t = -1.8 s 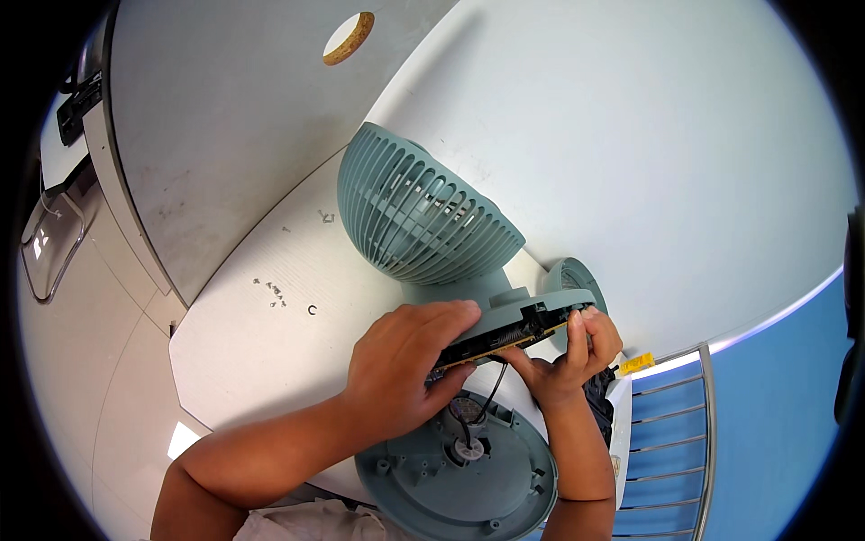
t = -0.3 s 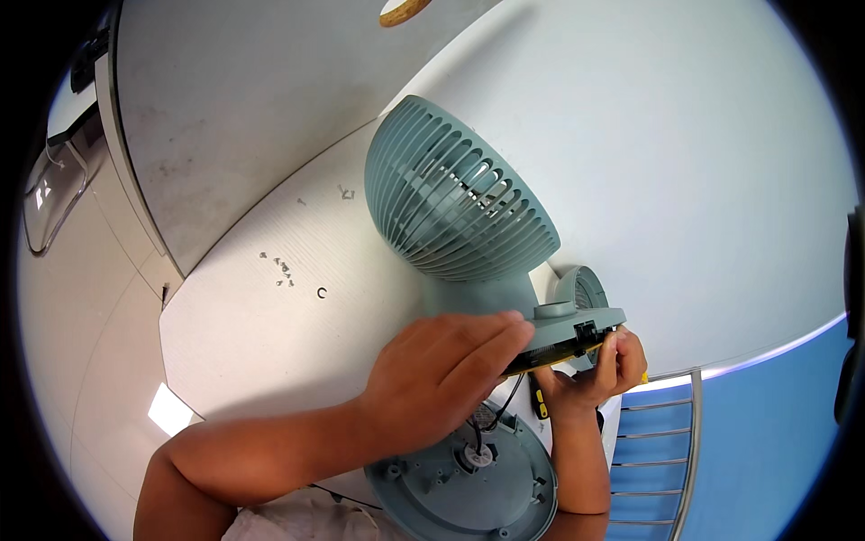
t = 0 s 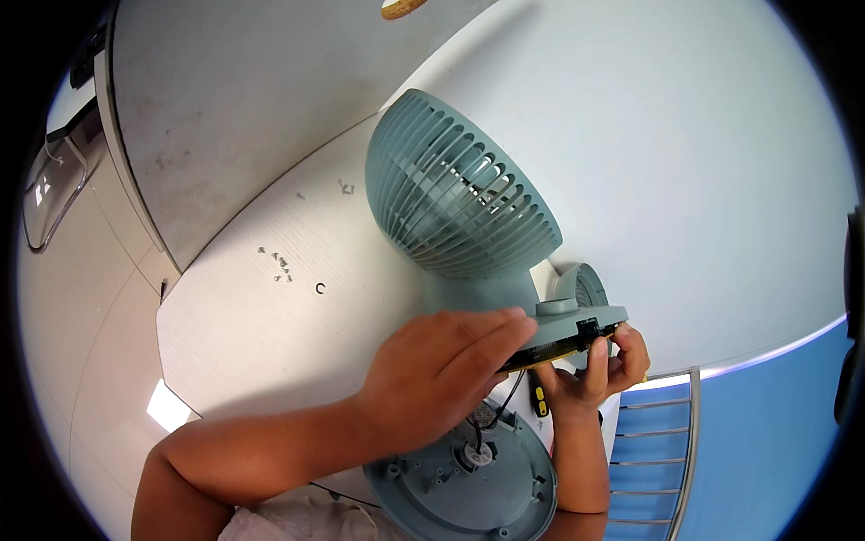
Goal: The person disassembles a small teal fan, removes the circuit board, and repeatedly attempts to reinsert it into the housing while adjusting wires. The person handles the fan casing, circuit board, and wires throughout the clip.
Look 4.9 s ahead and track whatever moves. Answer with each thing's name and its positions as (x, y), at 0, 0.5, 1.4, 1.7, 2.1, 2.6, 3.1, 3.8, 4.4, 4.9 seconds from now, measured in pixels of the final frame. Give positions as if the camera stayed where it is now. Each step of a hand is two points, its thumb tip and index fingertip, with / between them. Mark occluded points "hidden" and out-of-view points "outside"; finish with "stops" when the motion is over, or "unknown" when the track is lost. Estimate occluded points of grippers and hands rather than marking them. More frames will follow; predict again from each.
teal fan body with grille and base housing: (477, 257) (480, 257) (490, 258) (489, 260) (493, 266) (489, 260) (478, 256) (475, 256) (487, 257) (516, 263)
green circuit board: (549, 354) (540, 354) (543, 359) (536, 356) (529, 348) (558, 343) (593, 351) (598, 353) (562, 331) (529, 310)
left hand: (492, 372)/(524, 322) (489, 370)/(515, 317) (487, 375)/(516, 325) (479, 377)/(512, 319) (477, 364)/(514, 312) (511, 366)/(547, 302) (502, 375)/(554, 311) (513, 374)/(532, 325) (500, 363)/(517, 317) (480, 328)/(482, 290)
right hand: (528, 346)/(591, 342) (527, 346)/(588, 339) (533, 348)/(589, 348) (528, 346)/(583, 344) (528, 340)/(577, 332) (529, 337)/(595, 336) (571, 329)/(613, 344) (570, 332)/(608, 347) (527, 330)/(582, 320) (522, 330)/(607, 285)

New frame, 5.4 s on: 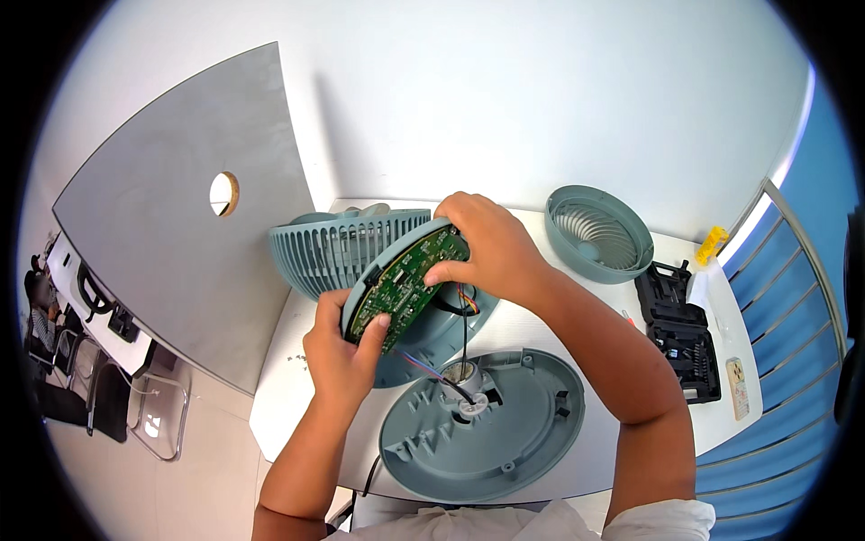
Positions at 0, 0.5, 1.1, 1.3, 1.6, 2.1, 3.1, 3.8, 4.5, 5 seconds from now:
teal fan body with grille and base housing: (385, 281) (394, 287) (403, 288) (403, 289) (406, 284) (416, 296) (433, 305) stops
green circuit board: (406, 284) (408, 274) (412, 275) (411, 275) (411, 273) (416, 270) stops
round teal base plate with small motor: (481, 426) (476, 430) (468, 437) (468, 436) (465, 433) (462, 439) (464, 439) (460, 440) (462, 440) (469, 438)
left hand: (384, 314)/(358, 296) (398, 305)/(363, 264) (391, 314)/(354, 255) (390, 310)/(354, 257) (390, 305)/(355, 262) (395, 300)/(365, 260) (399, 299)/(393, 256) (398, 301)/(397, 255) (401, 302)/(386, 251) (392, 297)/(387, 253)
right hand: (427, 282)/(441, 223) (434, 271)/(453, 225) (435, 272)/(462, 231) (435, 271)/(463, 231) (436, 271)/(464, 230) (441, 269)/(473, 229) (447, 248)/(480, 232) (449, 250)/(485, 232) (448, 253)/(480, 224) (446, 258)/(470, 217)

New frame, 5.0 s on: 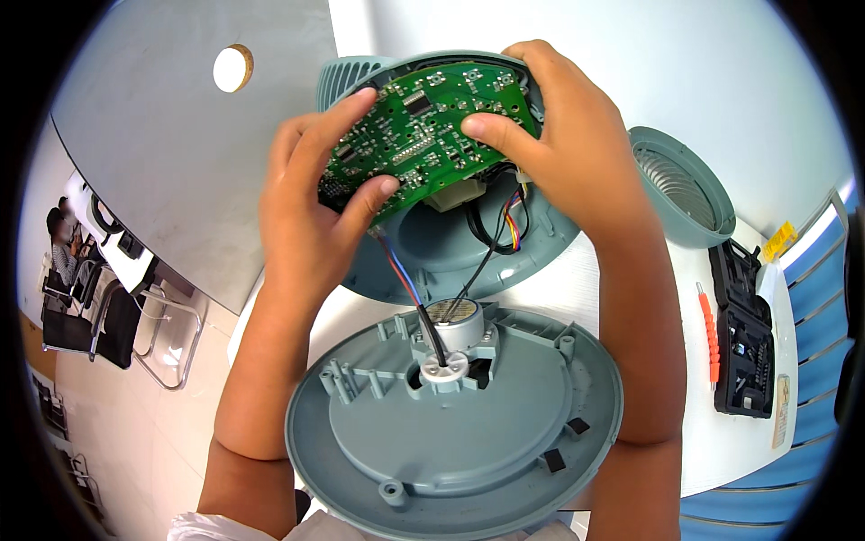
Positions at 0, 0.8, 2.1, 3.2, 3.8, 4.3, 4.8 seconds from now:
left hand: (384, 181)/(373, 96) (383, 183)/(351, 104) (387, 192)/(353, 108) (379, 190)/(364, 102) stops
right hand: (468, 125)/(509, 78) (508, 145)/(498, 64) (533, 142)/(538, 127) (530, 135)/(501, 56) (537, 136)/(506, 61) (542, 138)/(488, 48) (539, 137)/(490, 48)

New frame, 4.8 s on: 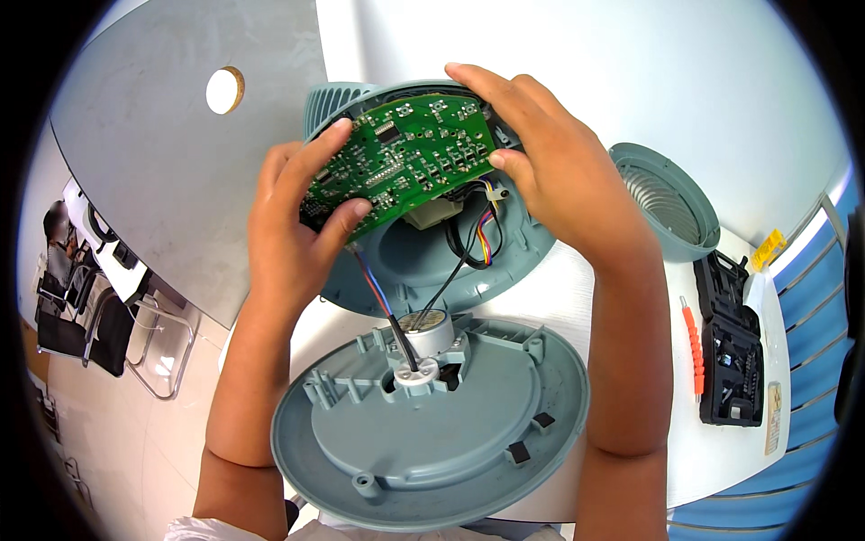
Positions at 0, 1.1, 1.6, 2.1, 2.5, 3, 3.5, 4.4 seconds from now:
left hand: (356, 207)/(347, 128) (349, 201)/(320, 126) (359, 206)/(342, 127) stops
right hand: (507, 158)/(457, 75) (487, 151)/(467, 117) (503, 156)/(477, 118) (500, 166)/(483, 118) (498, 176)/(465, 85) (485, 168)/(457, 78) (485, 166)/(457, 74) (483, 169)/(464, 76)

